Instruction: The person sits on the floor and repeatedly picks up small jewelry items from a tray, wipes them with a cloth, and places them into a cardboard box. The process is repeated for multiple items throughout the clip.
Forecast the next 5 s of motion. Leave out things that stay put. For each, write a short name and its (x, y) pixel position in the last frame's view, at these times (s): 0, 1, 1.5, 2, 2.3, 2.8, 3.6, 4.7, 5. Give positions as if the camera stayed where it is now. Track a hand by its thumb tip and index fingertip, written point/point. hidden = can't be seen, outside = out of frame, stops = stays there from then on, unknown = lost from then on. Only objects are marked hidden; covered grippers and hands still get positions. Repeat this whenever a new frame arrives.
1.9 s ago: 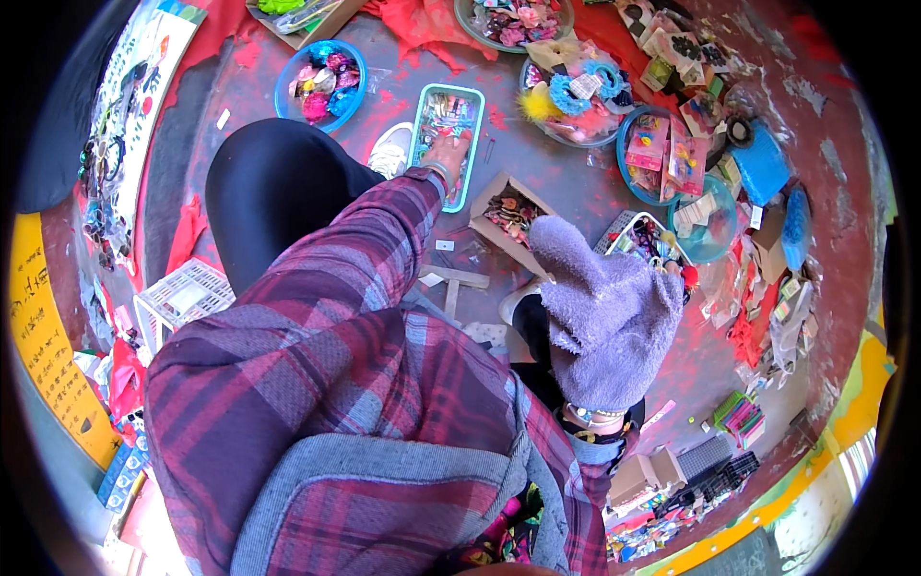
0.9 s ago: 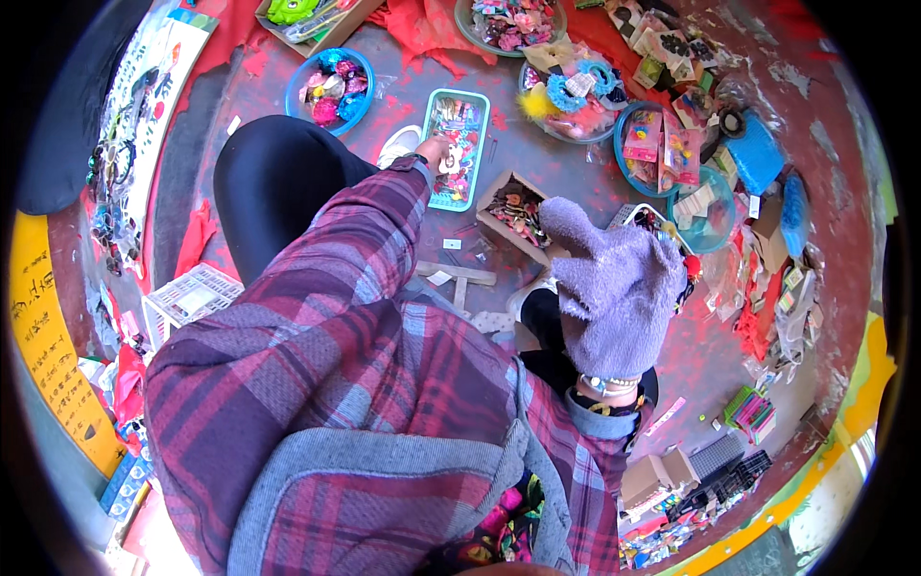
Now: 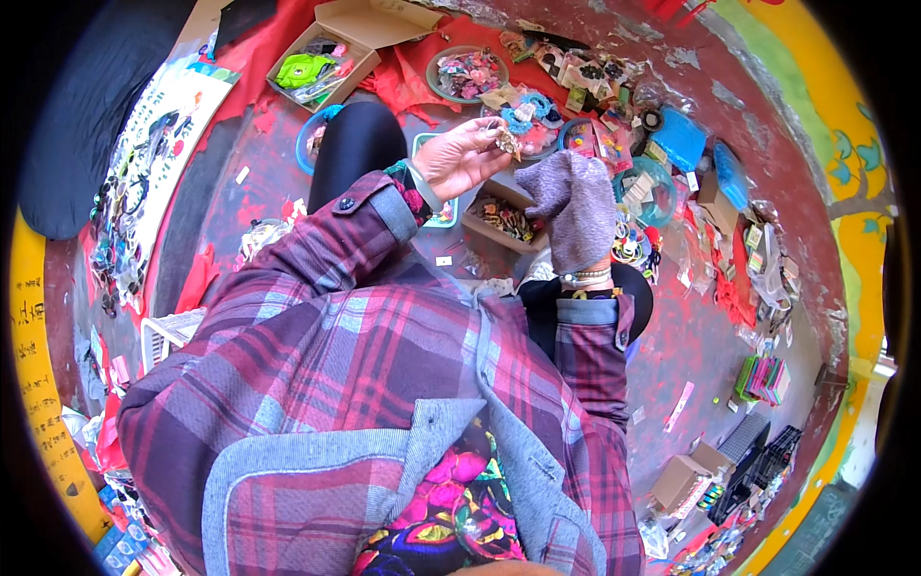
purple cloth: (573, 202) (551, 234) (559, 235) (554, 241) (563, 239) (569, 244) (549, 232) (605, 238) (585, 233)
cream decorated hair clip: (507, 141) (524, 195) (531, 219) (534, 204) (533, 217) (534, 215) (529, 205) (518, 192) hidden
left hand: (490, 132)/(504, 122) (530, 191)/(528, 195) (533, 202)/(531, 202) (531, 198)/(531, 193) (529, 213)/(528, 210) (530, 205)/(526, 206) (530, 190)/(525, 189) (509, 180)/(519, 181) (521, 190)/(527, 180)
right hand: (565, 176)/(557, 164) (530, 211)/(537, 195) (542, 217)/(547, 198) (536, 216)/(539, 197) (531, 235)/(542, 200) (593, 207)/(570, 205) (581, 203)/(568, 201) (648, 235)/(647, 212) (617, 236)/(618, 200)

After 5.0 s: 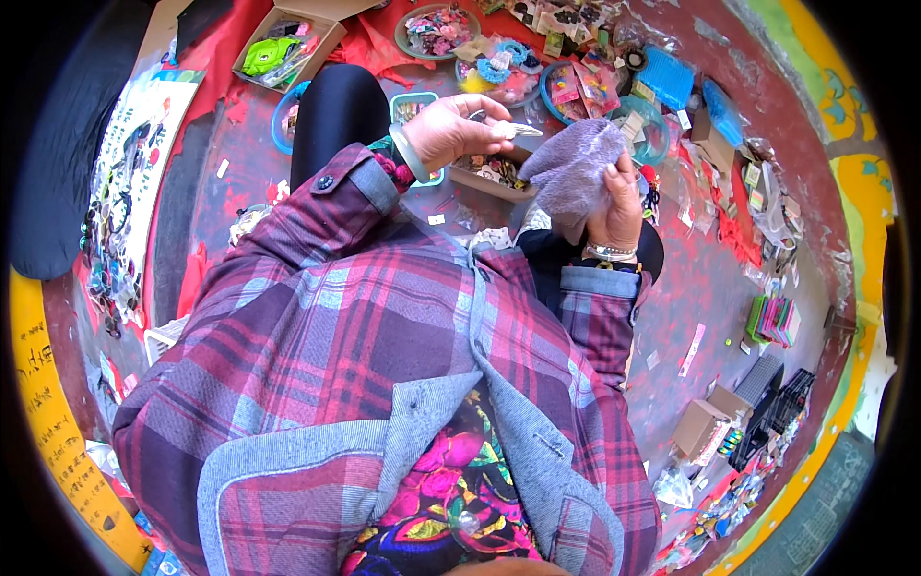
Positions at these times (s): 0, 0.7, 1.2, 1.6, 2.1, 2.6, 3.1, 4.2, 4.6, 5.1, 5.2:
purple cloth: (576, 168) (528, 207) (590, 183) (596, 183) (588, 177) (558, 177) (538, 179) (617, 177) (605, 170) (547, 165) (543, 164)
slim white hair clip: (515, 130) (515, 154) (492, 131) hidden hidden hidden hidden hidden hidden hidden hidden
black flower hair accessory: hidden hidden hidden hidden (517, 132) (526, 142) (526, 149) (504, 154) hidden hidden hidden
left hand: (502, 130)/(508, 120) (507, 168)/(514, 158) (487, 125)/(487, 121) (504, 141)/(507, 138) (507, 133)/(527, 119) (520, 155)/(524, 129) (516, 165)/(528, 142) (497, 150)/(499, 143) (407, 110)/(410, 112) (422, 170)/(407, 162) (426, 175)/(407, 161)
right hand: (611, 168)/(607, 132) (524, 178)/(517, 166) (626, 162)/(618, 147) (642, 165)/(632, 147) (641, 169)/(626, 144) (582, 161)/(570, 143) (561, 148)/(552, 138) (669, 180)/(662, 161) (663, 181)/(648, 154) (599, 152)/(584, 131) (593, 150)/(577, 133)

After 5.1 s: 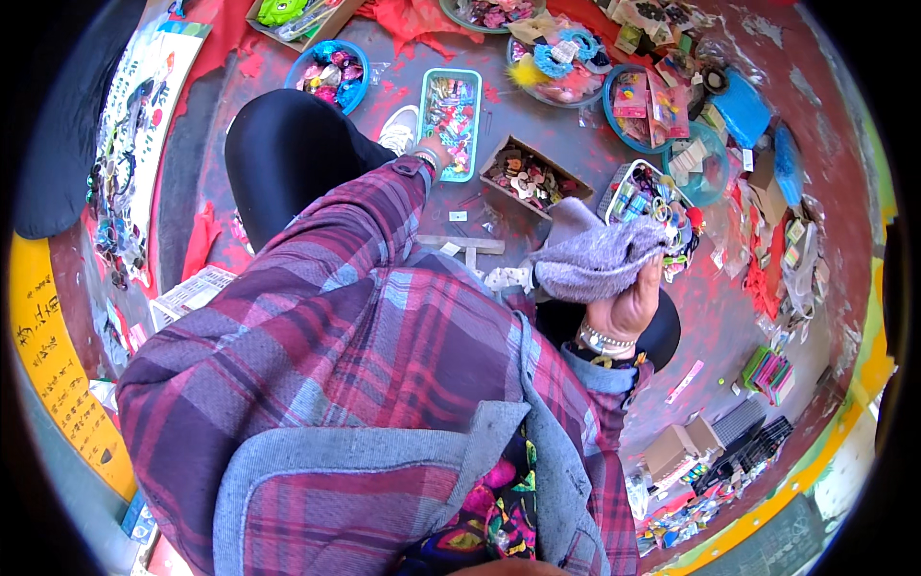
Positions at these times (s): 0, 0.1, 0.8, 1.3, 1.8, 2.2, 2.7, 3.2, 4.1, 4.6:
purple cloth: (593, 256) (589, 253) (591, 248) (585, 242) (583, 242) (576, 241) (582, 245) (574, 250) (572, 247) (630, 260)
pink and white flower hair clip: hidden hidden hidden hidden (448, 137) (445, 140) (513, 111) (555, 198) (568, 223) (564, 202)
yellow hair clip: hidden hidden hidden hidden hidden hidden hidden (508, 177) (526, 234) (500, 200)
left hand: (453, 157)/(438, 143) (456, 163)/(437, 141) (462, 144)/(471, 121) (458, 143)/(460, 126) (452, 140)/(448, 129) (438, 139)/(448, 127) (499, 102)/(509, 96) (543, 195)/(562, 173) (561, 221)/(564, 217) (536, 180)/(541, 182)
right hand: (657, 264)/(649, 225) (650, 260)/(641, 221) (640, 255)/(631, 224) (636, 242)/(620, 220) (634, 240)/(620, 212) (629, 232)/(613, 209) (637, 241)/(625, 211) (614, 249)/(611, 207) (600, 227)/(602, 219) (669, 254)/(674, 238)

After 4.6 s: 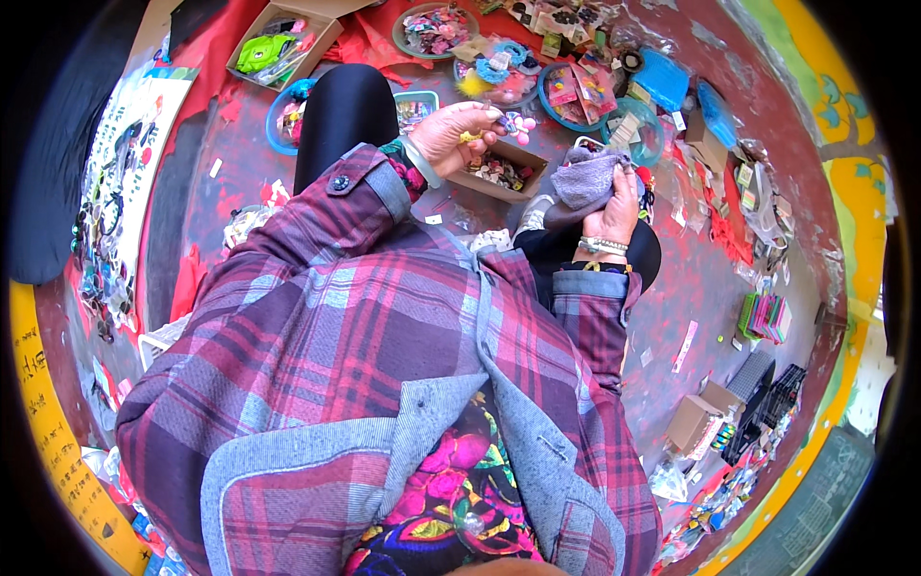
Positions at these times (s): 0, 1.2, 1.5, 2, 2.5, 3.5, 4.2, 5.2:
purple cloth: (587, 181) (607, 194) (596, 188) (593, 183) (533, 154) (591, 198) (557, 191) (538, 193)
pink and white flower hair clip: (517, 127) (506, 156) hidden hidden hidden hidden hidden hidden
yellow hair clip: (468, 137) (486, 153) (489, 157) (515, 147) (510, 151) (502, 158) hidden hidden
left hand: (492, 114)/(496, 117) (499, 141)/(498, 146) (497, 135)/(514, 139) (511, 143)/(520, 139) (526, 172)/(535, 169) (500, 154)/(501, 154) (386, 140)/(383, 137) (414, 135)/(430, 114)
right hand: (616, 164)/(616, 152) (655, 183)/(645, 171) (648, 182)/(641, 169) (639, 173)/(629, 160) (531, 165)/(536, 150) (654, 181)/(637, 164) (615, 159)/(596, 153) (573, 166)/(552, 170)

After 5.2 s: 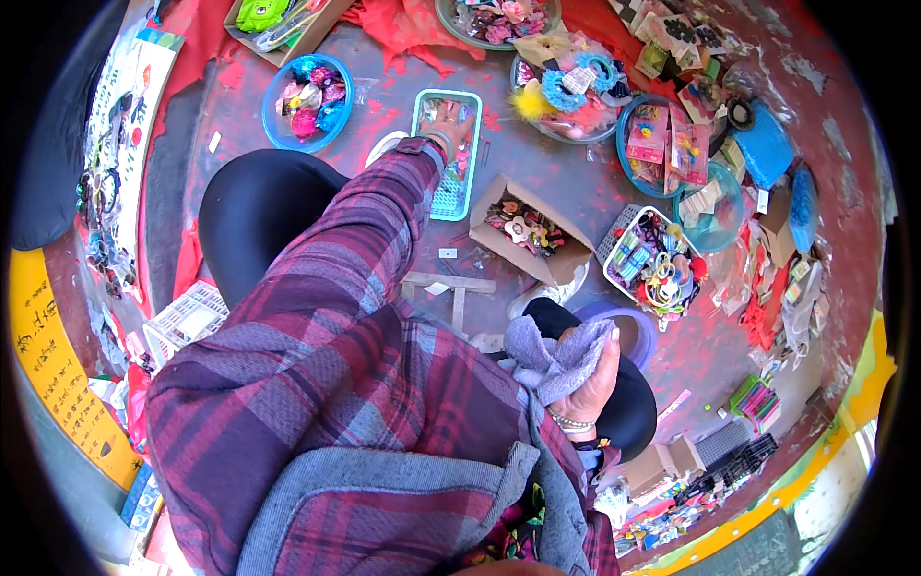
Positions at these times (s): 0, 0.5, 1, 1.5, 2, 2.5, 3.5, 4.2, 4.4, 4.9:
purple cloth: (558, 357) (555, 356) (547, 363) (541, 364) (546, 354) (542, 356) (532, 369) (533, 373) (533, 353) (537, 375)
turquoise hair clip: hidden hidden hidden hidden (413, 147) (456, 202) (546, 332) (543, 339) (543, 342) (542, 352)
red and pink hair clips: hidden hidden hidden hidden (402, 165) (413, 177) (499, 343) (502, 347) (499, 350) (495, 363)
left hand: (447, 142)/(472, 116) (447, 171)/(456, 161) (442, 148)/(443, 136) (429, 144)/(439, 130) (406, 129)/(425, 126) (409, 139)/(414, 138) (534, 333)/(544, 324) (536, 346)/(538, 334) (534, 348)/(534, 340) (530, 362)/(535, 352)
right hand: (613, 335)/(587, 330) (609, 336)/(586, 327) (612, 336)/(587, 333) (613, 340)/(591, 335) (613, 335)/(592, 328) (610, 335)/(592, 330) (568, 358)/(572, 324) (567, 356)/(572, 329) (548, 347)/(554, 325) (553, 364)/(555, 352)

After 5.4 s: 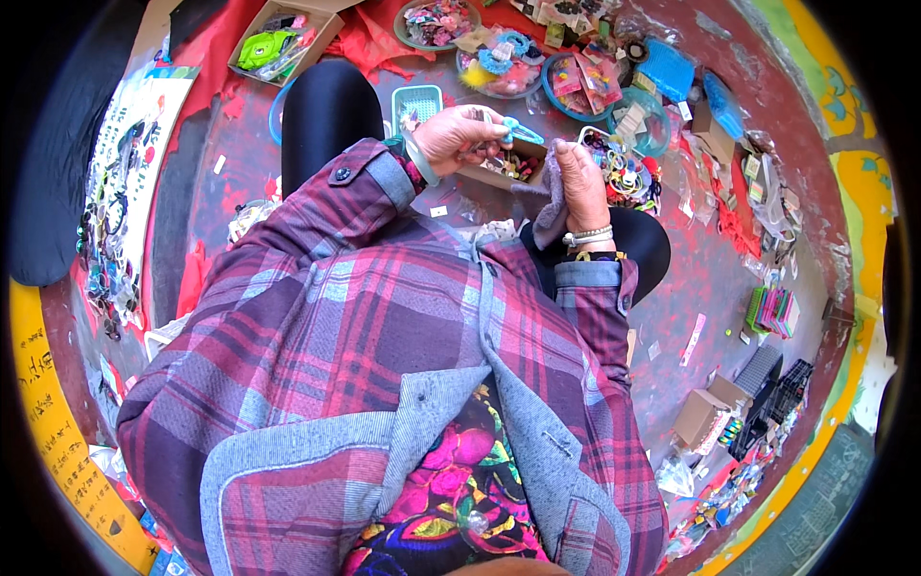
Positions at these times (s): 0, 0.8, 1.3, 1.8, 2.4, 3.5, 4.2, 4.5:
purple cloth: (551, 202) (544, 195) (532, 210) (531, 216) hidden (511, 219) (519, 225) (515, 225)
red and pink hair clips: (485, 148) (479, 139) (494, 164) (492, 171) (452, 166) (511, 179) (506, 176) (503, 175)
left hand: (502, 127)/(506, 127) (483, 112)/(506, 124) (503, 138)/(532, 138) (503, 144)/(533, 145) (446, 131)/(494, 139) (491, 175)/(500, 174) stops
right hand: (555, 146)/(549, 149) (568, 141)/(555, 155) (525, 157)/(519, 151) (520, 167)/(514, 159) (517, 220)/(507, 208) (543, 166)/(538, 171) (528, 171)/(522, 170) (528, 168)/(517, 169)

